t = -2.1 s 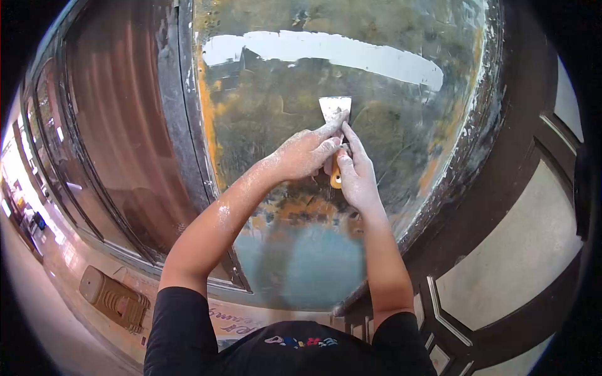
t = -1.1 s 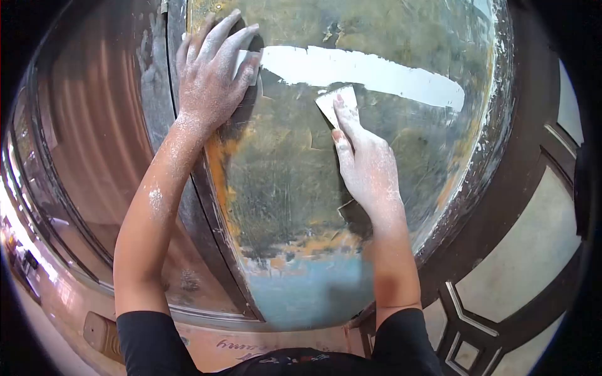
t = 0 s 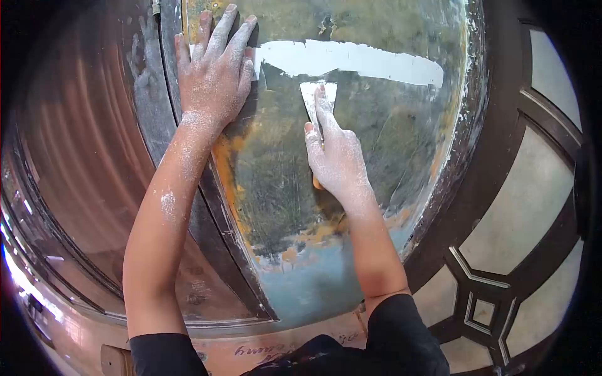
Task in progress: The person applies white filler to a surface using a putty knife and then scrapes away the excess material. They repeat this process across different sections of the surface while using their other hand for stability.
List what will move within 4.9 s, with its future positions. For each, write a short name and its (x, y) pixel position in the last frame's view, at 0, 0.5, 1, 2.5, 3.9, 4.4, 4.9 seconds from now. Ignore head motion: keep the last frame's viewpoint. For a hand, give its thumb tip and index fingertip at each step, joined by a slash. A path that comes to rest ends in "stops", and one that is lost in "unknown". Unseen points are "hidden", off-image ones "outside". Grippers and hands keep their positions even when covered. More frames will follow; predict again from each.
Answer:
putty knife with yellow handle: (318, 130) (315, 130) (313, 123) (339, 111) (361, 120) (358, 114) (359, 133)
right hand: (311, 126)/(323, 88) (307, 119)/(316, 82) (305, 114)/(310, 84) (334, 103)/(353, 80) (355, 107)/(360, 82) (351, 103)/(355, 79) (352, 124)/(357, 102)

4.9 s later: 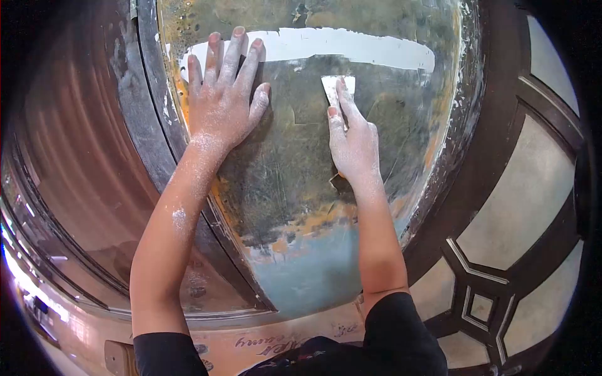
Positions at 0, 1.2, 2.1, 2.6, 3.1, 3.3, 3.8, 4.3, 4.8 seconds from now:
putty knife with yellow handle: (342, 120) (361, 100) (383, 138) (379, 105) (377, 107) (378, 101) (377, 106) (382, 177) (404, 165)
left hand: (261, 82)/(257, 40) (267, 102)/(265, 58) (299, 128)/(303, 84) (317, 52)/(330, 17) unknown
right hand: (333, 111)/(339, 88) (351, 90)/(357, 68) (378, 133)/(382, 106) (374, 107)/(377, 78) (373, 110)/(376, 81) (376, 103)/(378, 77) (376, 107)/(376, 84) (376, 179)/(382, 153) (402, 170)/(408, 145)

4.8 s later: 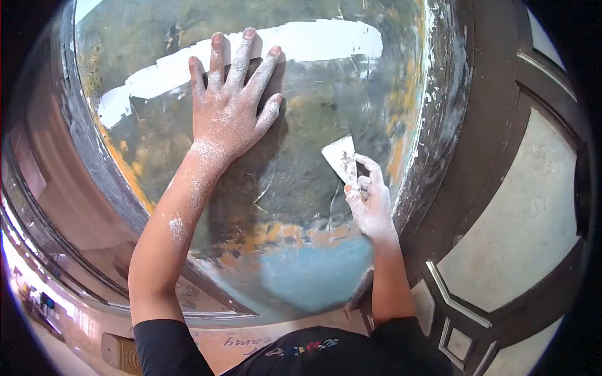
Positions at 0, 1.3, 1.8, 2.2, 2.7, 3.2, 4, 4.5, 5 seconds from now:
putty knife with yellow handle: (351, 182) (339, 153) (327, 168) (346, 161) (339, 158) (333, 149) (313, 124) (307, 126) (300, 125)
left hand: (273, 94)/(277, 49) (212, 72)/(205, 28) (208, 70)/(202, 29) (207, 70)/(200, 31) (206, 80)/(198, 40) (214, 120)/(198, 81) (198, 70)/(191, 31) unknown
right hand: (348, 188)/(357, 156) (340, 171)/(344, 141) (327, 184)/(329, 148) (340, 174)/(352, 162) (344, 180)/(346, 156) (333, 196)/(333, 152) (320, 155)/(308, 157) (315, 154)/(301, 153) (309, 156)/(294, 156)

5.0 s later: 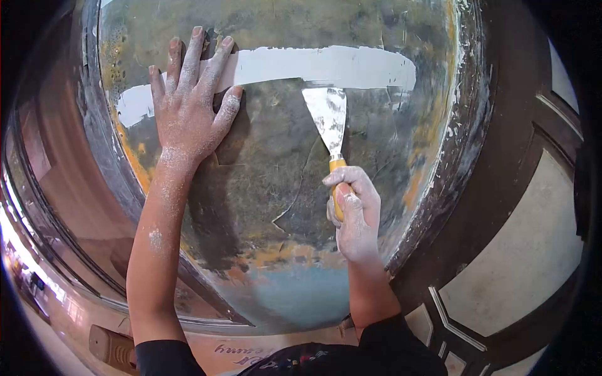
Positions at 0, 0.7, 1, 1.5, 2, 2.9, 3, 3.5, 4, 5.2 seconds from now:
putty knife with yellow handle: (335, 153) (345, 161) (349, 156) (359, 154) (361, 142) (382, 144) (385, 152) (384, 146) (392, 142) (410, 141)
right hand: (341, 185)/(326, 184) (352, 195)/(337, 190) (354, 189)/(341, 188) (365, 188)/(350, 186) (372, 174)/(354, 170) (391, 178)/(373, 173) (393, 181)/(376, 176) (394, 179)/(378, 173) (400, 172)/(385, 168) (418, 171)/(404, 163)

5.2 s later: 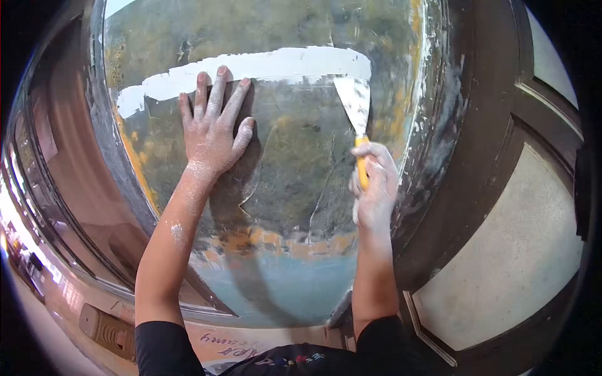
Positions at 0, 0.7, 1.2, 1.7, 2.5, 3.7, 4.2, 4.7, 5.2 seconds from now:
putty knife with yellow handle: (360, 133) (370, 134) (372, 137) (367, 138) (346, 148) (312, 146) (294, 136) (283, 150) (282, 140)
right hand: (369, 162)/(353, 154) (379, 158)/(363, 154) (379, 163)/(364, 158) (374, 162)/(358, 153) (355, 179)/(337, 175) (322, 176)/(306, 168) (303, 167)/(286, 163) (291, 177)/(275, 173) (291, 171)/(273, 167)

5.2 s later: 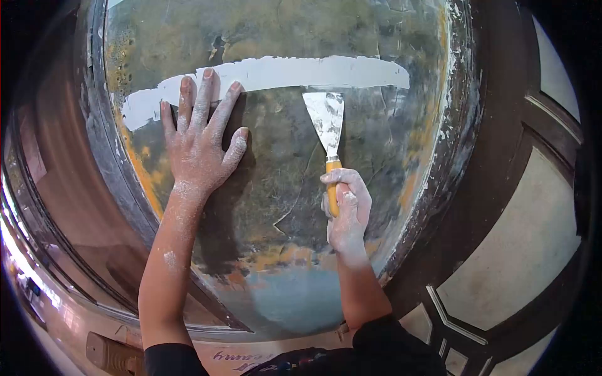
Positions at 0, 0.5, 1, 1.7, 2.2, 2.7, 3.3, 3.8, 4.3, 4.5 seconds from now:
putty knife with yellow handle: (332, 153) (359, 170) (366, 157) (335, 175) (312, 209) (306, 196) (309, 153) (307, 184) (313, 188) (316, 194)
right hand: (344, 186)/(323, 183) (371, 201)/(352, 196) (377, 187)/(356, 186) (349, 204)/(327, 200) (318, 231)/(304, 226) (303, 227)/(297, 217) (305, 186)/(298, 179) (296, 215)/(315, 175) (306, 191)/(316, 151) (310, 198)/(321, 159)

